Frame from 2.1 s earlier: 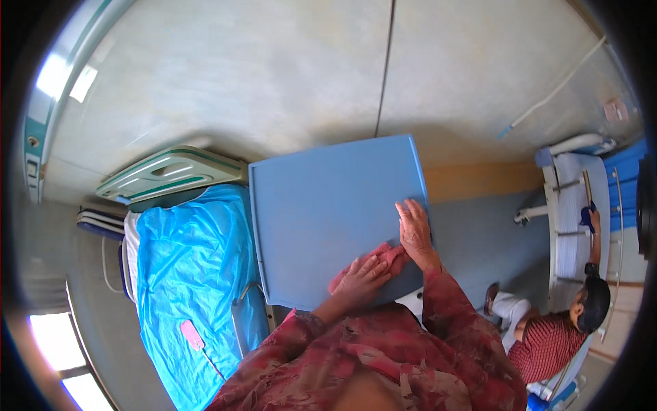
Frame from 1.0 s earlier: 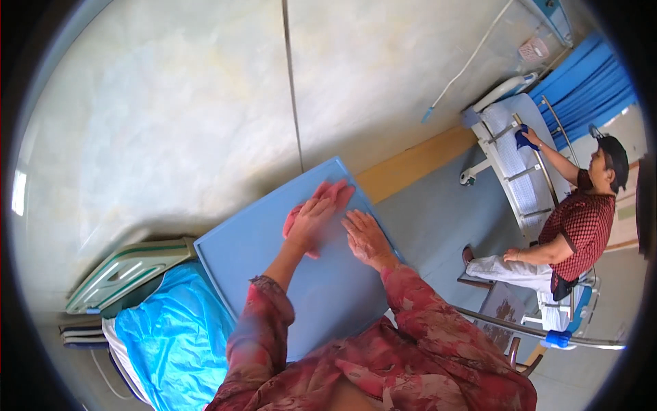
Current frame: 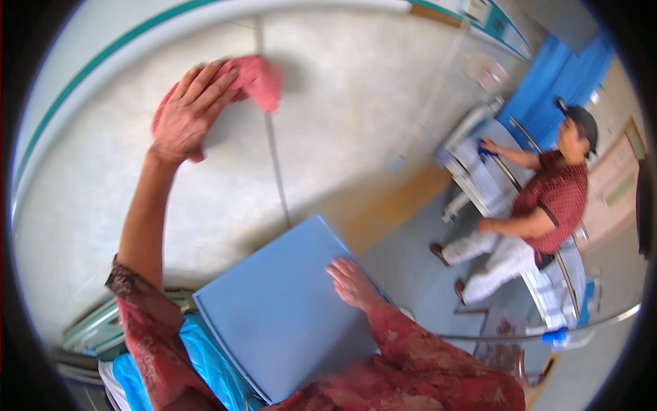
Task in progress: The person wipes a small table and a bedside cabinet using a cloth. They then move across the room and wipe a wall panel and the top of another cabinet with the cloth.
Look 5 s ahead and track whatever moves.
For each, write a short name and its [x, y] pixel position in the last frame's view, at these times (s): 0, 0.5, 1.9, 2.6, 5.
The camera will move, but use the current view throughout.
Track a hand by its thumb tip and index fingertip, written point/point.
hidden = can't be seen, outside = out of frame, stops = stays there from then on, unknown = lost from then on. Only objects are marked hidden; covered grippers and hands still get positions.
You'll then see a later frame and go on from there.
pink-red cleaning cloth: [226, 86] [242, 137] [112, 110] outside hidden
left hand: [209, 121]/[234, 79] [237, 150]/[254, 138] [98, 141]/[103, 106] outside unknown
right hand: [337, 282]/[331, 271] [332, 280]/[326, 268] [327, 275]/[322, 263] [329, 276]/[325, 264] [326, 271]/[328, 254]

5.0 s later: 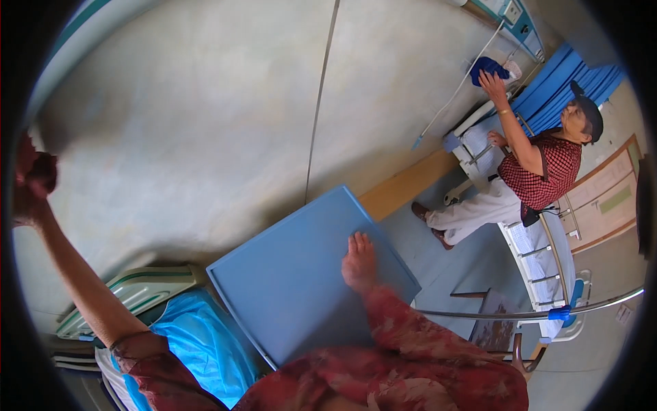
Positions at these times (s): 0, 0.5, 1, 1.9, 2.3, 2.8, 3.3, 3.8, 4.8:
pink-red cleaning cloth: hidden [53, 139] [191, 169] [149, 242] [117, 158] [306, 4] [309, 41] [322, 97] [260, 259]

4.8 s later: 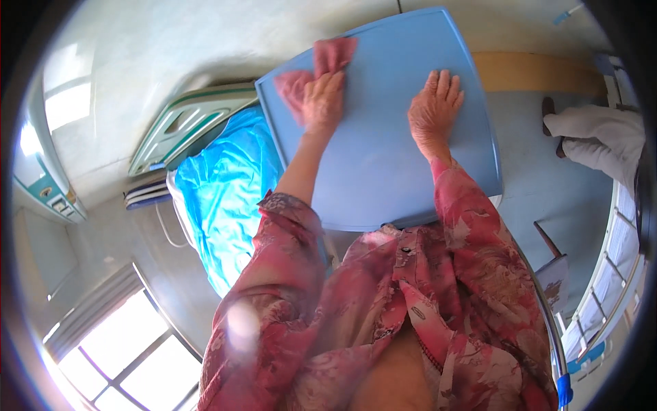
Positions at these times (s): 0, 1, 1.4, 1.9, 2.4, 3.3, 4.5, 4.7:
pink-red cleaning cloth: [313, 77] [266, 87] [274, 79] [307, 148] [335, 203] [457, 176] [474, 152] [475, 154]
left hand: [341, 86]/[344, 75] [275, 79]/[275, 66] [281, 70]/[283, 62] [333, 155]/[332, 151] [373, 207]/[372, 202] [396, 174]/[393, 152] [408, 174]/[407, 149] [409, 174]/[408, 150]
right hand: [425, 92]/[436, 74] [423, 99]/[434, 74] [433, 95]/[443, 75] [433, 95]/[444, 77] [427, 126]/[428, 111] [458, 189]/[466, 174] [489, 129]/[498, 134] [491, 130]/[499, 133]

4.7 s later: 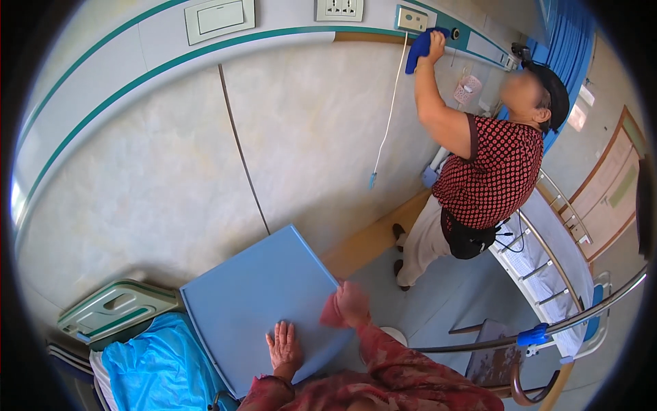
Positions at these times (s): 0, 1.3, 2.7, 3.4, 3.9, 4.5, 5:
pink-red cleaning cloth: [337, 308] [353, 371] hidden hidden [537, 324] [453, 341] [423, 345]
right hand: [340, 288]/[347, 287] [363, 367]/[360, 362] unknown

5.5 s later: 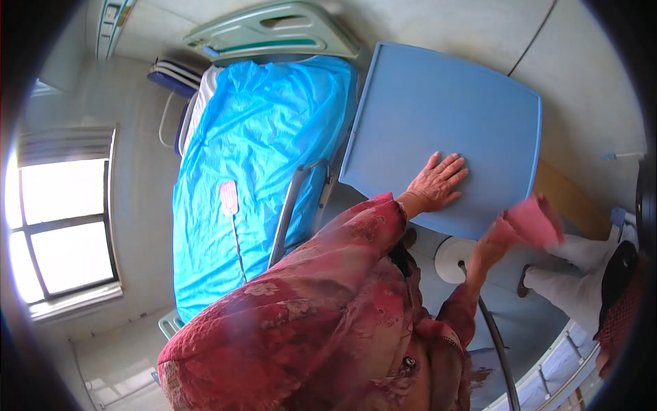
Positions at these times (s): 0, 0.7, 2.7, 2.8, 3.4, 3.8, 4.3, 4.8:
pink-red cleaning cloth: [531, 223] [490, 168] [520, 159] [517, 161] [427, 94] hidden hidden hidden
left hand: [454, 194]/[459, 169] [452, 192]/[460, 172] [511, 178]/[520, 169] [505, 178]/[513, 170] [421, 88]/[419, 88] unknown
right hand: [491, 222]/[500, 214] [489, 196]/[501, 180] [495, 194]/[509, 191] [494, 194]/[507, 192] [492, 200]/[508, 195] [493, 202]/[507, 198] [497, 192]/[511, 192] [498, 189]/[510, 189]

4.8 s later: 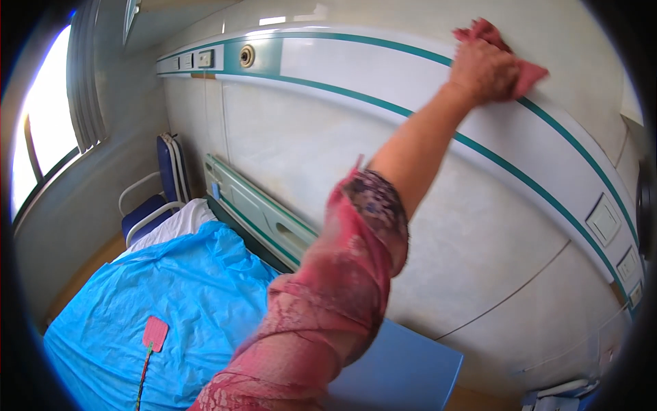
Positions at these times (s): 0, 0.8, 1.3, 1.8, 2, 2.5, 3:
pink-red cleaning cloth: [498, 58] [382, 182] [335, 229] [382, 319] [393, 352] outside outside
left hand: [509, 70]/[505, 72] [301, 78]/[305, 78] [339, 225]/[331, 218] [382, 318]/[384, 314] [379, 368]/[384, 365] outside outside

